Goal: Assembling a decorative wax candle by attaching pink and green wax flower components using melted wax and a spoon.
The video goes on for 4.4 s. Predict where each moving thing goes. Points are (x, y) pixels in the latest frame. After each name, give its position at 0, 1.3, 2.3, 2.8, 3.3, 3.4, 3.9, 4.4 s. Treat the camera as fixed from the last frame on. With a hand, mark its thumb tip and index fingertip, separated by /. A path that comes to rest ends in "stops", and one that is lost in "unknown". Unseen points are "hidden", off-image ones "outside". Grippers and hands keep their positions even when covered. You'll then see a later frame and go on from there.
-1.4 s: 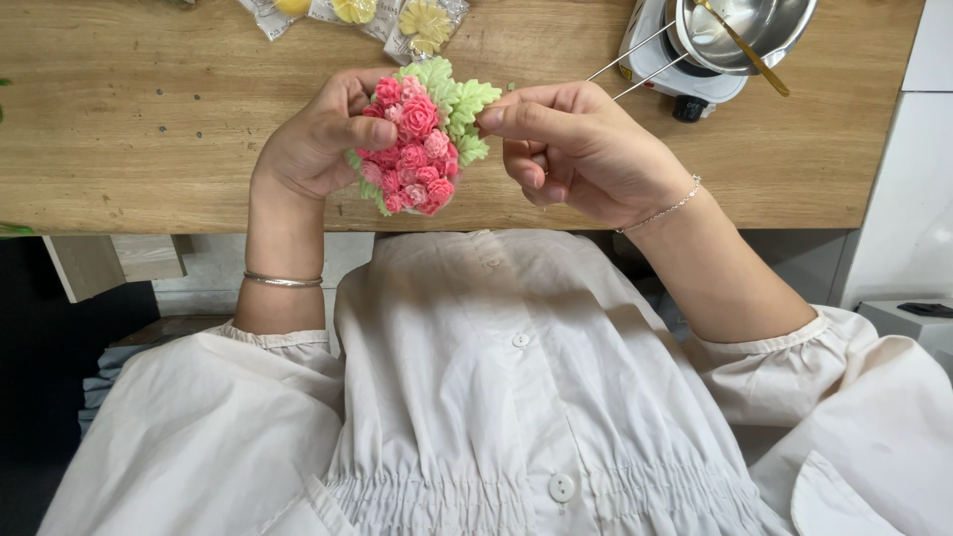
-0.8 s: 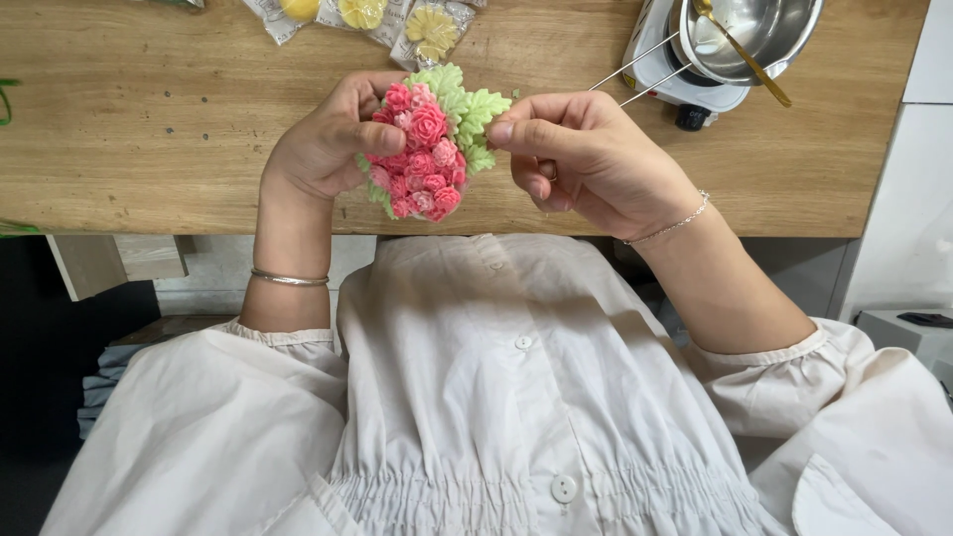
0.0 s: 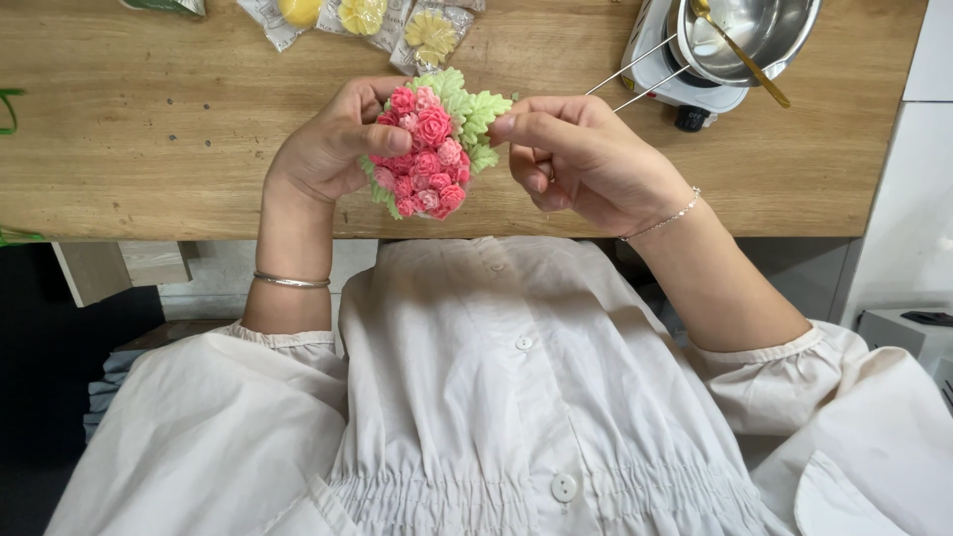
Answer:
pink rose wax candle with green leaves: (426, 147) (412, 139) (564, 167) (619, 199) (622, 200) (625, 199) (631, 205) (639, 205)
long gold spoon: (743, 57) (743, 57) (912, 71) (922, 49) (906, 47) (902, 49) (836, 90) (851, 92)
steel melting pot with wire handle: (744, 30) (744, 30) (744, 30) (744, 30) (753, 34) (758, 33) (773, 46) (781, 50)
left hand: (407, 141)/(439, 106) (375, 130)/(446, 104) (543, 148)/(583, 117) (621, 191)/(628, 173) (633, 205)/(634, 151) (635, 207)/(636, 153) (639, 216)/(637, 157) (649, 220)/(644, 161)
right hand: (506, 126)/(507, 148) (769, 120)/(820, 108) (889, 78)/(853, 83) (880, 55)/(847, 63) (874, 53)/(841, 62) (876, 56)/(844, 64) (838, 103)/(808, 107) (849, 106)/(821, 110)

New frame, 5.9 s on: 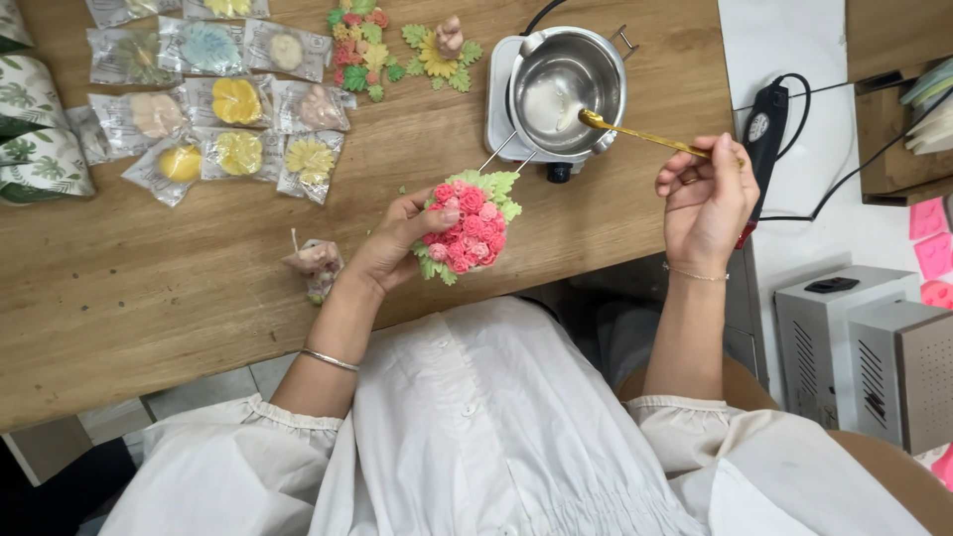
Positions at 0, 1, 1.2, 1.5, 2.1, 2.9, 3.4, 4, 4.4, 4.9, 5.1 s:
pink rose wax candle with green leaves: (466, 225) (298, 215) (304, 218) (301, 218) (306, 217) (292, 228) (280, 238) (273, 240) (277, 244) (303, 215) (311, 212)
long gold spoon: (655, 140) (502, 169) (502, 165) (495, 170) (478, 180) (455, 183) (445, 194) (437, 214) (440, 215) (484, 217) (472, 215)
left hand: (454, 216)/(468, 198) (247, 214)/(322, 161) (253, 212)/(327, 165) (254, 212)/(333, 163) (260, 208)/(337, 161) (255, 207)/(345, 162) (245, 215)/(338, 167) (235, 219)/(334, 168) (243, 221)/(340, 170) (256, 198)/(339, 148) (266, 199)/(346, 141)
right hand: (733, 139)/(706, 145) (516, 163)/(496, 190) (506, 164)/(488, 191) (461, 191)/(461, 207) (416, 223)/(437, 228) (371, 231)/(396, 232) (356, 254)/(387, 240) (363, 267)/(388, 252) (376, 262)/(400, 253) (428, 272)/(451, 263) (404, 269)/(432, 256)

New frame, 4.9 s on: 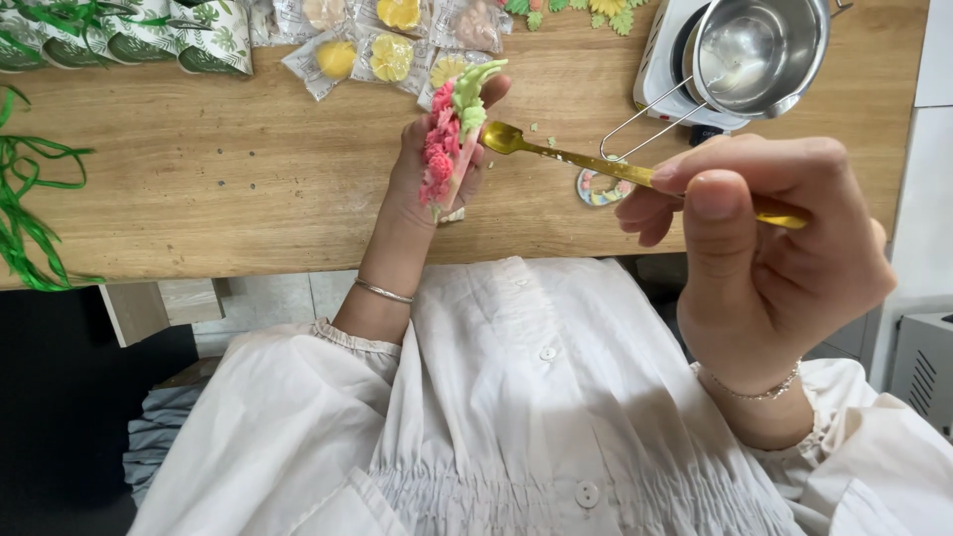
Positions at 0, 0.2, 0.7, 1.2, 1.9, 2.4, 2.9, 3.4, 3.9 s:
pink rose wax candle with green leaves: (451, 140) (462, 138) (470, 125) (484, 130) (506, 132) (509, 114) (406, 155) (366, 192) (364, 186)
long gold spoon: (637, 174) (625, 170) (611, 167) (873, 78) (729, 122) (730, 84) (740, 90) stops
left hand: (419, 113)/(496, 79) (431, 114)/(508, 72) (441, 104)/(481, 96) (445, 114)/(488, 91) (495, 123)/(485, 68) (501, 102)/(483, 58) (391, 148)/(398, 136) (348, 186)/(353, 173) (342, 177)/(347, 163)
right hand: (719, 183)/(698, 190) (683, 178)/(676, 180) (655, 184)/(655, 187) (951, 109)/(889, 119) (759, 132)/(762, 128) (716, 121)/(724, 98) (581, 229)/(583, 249) (605, 215)/(610, 220) (589, 207)/(632, 160)

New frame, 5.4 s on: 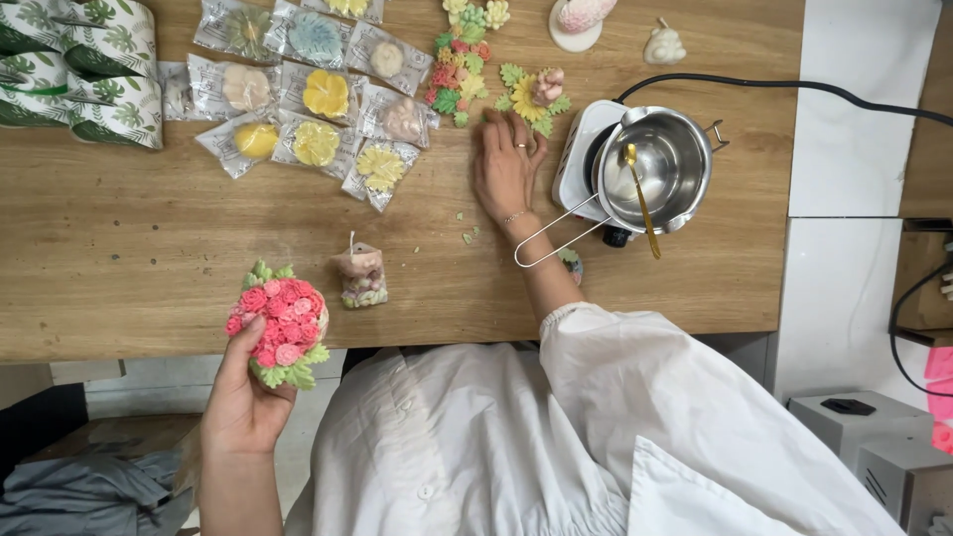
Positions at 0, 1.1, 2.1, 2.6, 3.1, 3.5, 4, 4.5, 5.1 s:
pink rose wax candle with green leaves: (280, 323) (309, 258) (352, 227) (361, 233) (369, 233) (373, 233) (361, 220) (379, 230) (378, 226)
small light green wax leaf: hidden hidden (391, 305) (399, 293) (402, 291) (404, 294) (439, 277) (437, 267) (562, 284)
left hand: (255, 323)/(260, 307) (280, 259)/(289, 236) (312, 229)/(330, 201) (323, 234)/(345, 209) (322, 229)/(354, 210) (326, 229)/(361, 212) (321, 220)/(341, 200) (357, 240)/(358, 208) (346, 229)/(356, 202)
right hand: (483, 152)/(482, 130) (470, 151)/(477, 144) (412, 302)/(420, 273) (422, 300)/(435, 264) (418, 304)/(434, 270) (423, 304)/(435, 273) (452, 280)/(450, 270) (466, 264)/(448, 267) (586, 287)/(580, 279)

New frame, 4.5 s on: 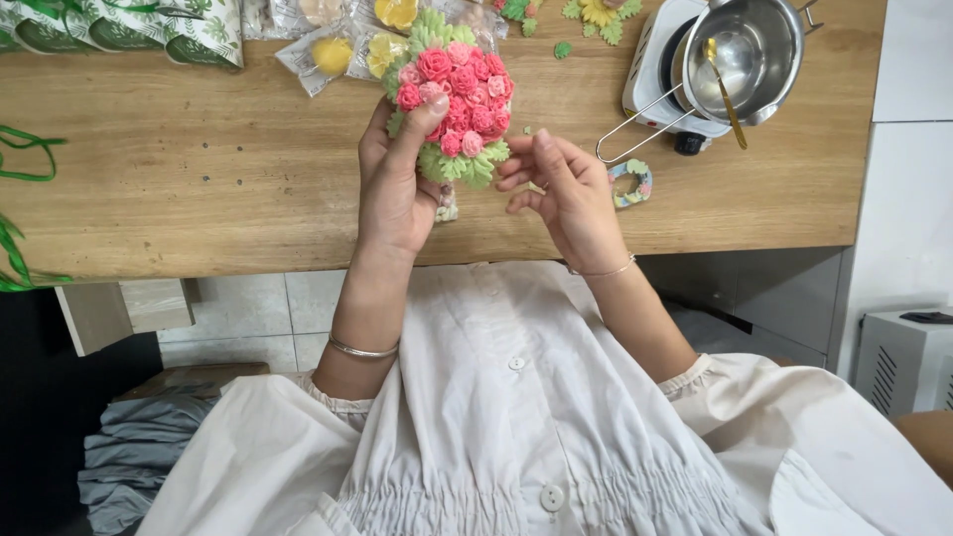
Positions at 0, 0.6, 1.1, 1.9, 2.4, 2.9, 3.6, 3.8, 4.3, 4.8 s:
pink rose wax candle with green leaves: (454, 100) (450, 100) (429, 109) (444, 105) (469, 64) (471, 70) (478, 70) stops
small light green wax leaf: (506, 152) (645, 144) hidden hidden (548, 131) (519, 130) stops
left hand: (435, 104)/(431, 81) (422, 99)/(427, 78) (404, 105)/(409, 83) (414, 97)/(426, 72) (423, 61)/(452, 44) (428, 70)/(447, 46) (448, 74)/(442, 38) (453, 77)/(439, 37) (457, 78)/(443, 38) (462, 77)/(448, 38)
right hand: (537, 145)/(516, 153) (672, 143)/(664, 138) (736, 66)/(726, 62) (753, 54)/(746, 44) (580, 134)/(612, 117) (554, 129)/(582, 119) (554, 122)/(580, 125) (552, 123)/(580, 126) (552, 126)/(578, 131) (551, 128)/(578, 134)

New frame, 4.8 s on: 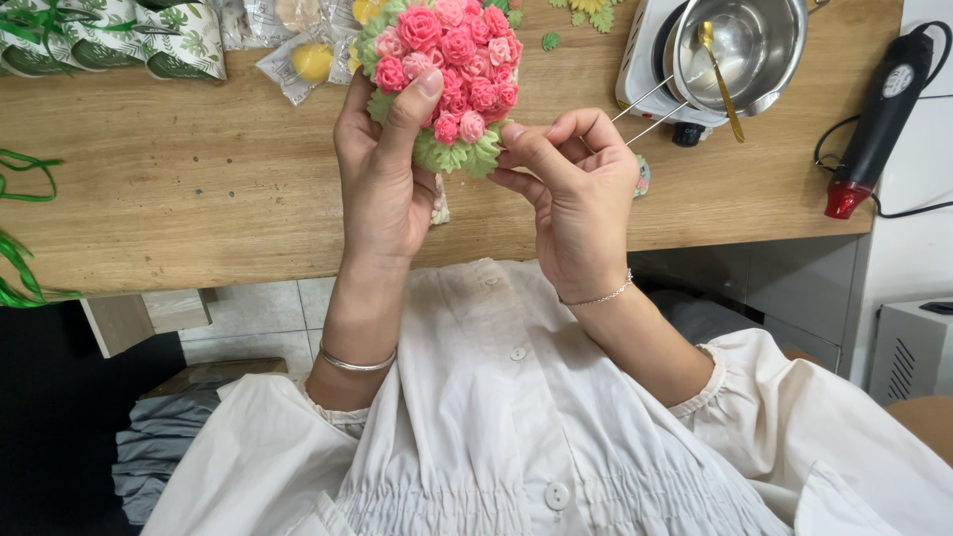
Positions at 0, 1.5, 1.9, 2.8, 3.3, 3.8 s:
left hand: (424, 81)/(413, 41) (434, 85)/(424, 50) (440, 83)/(431, 47) stops

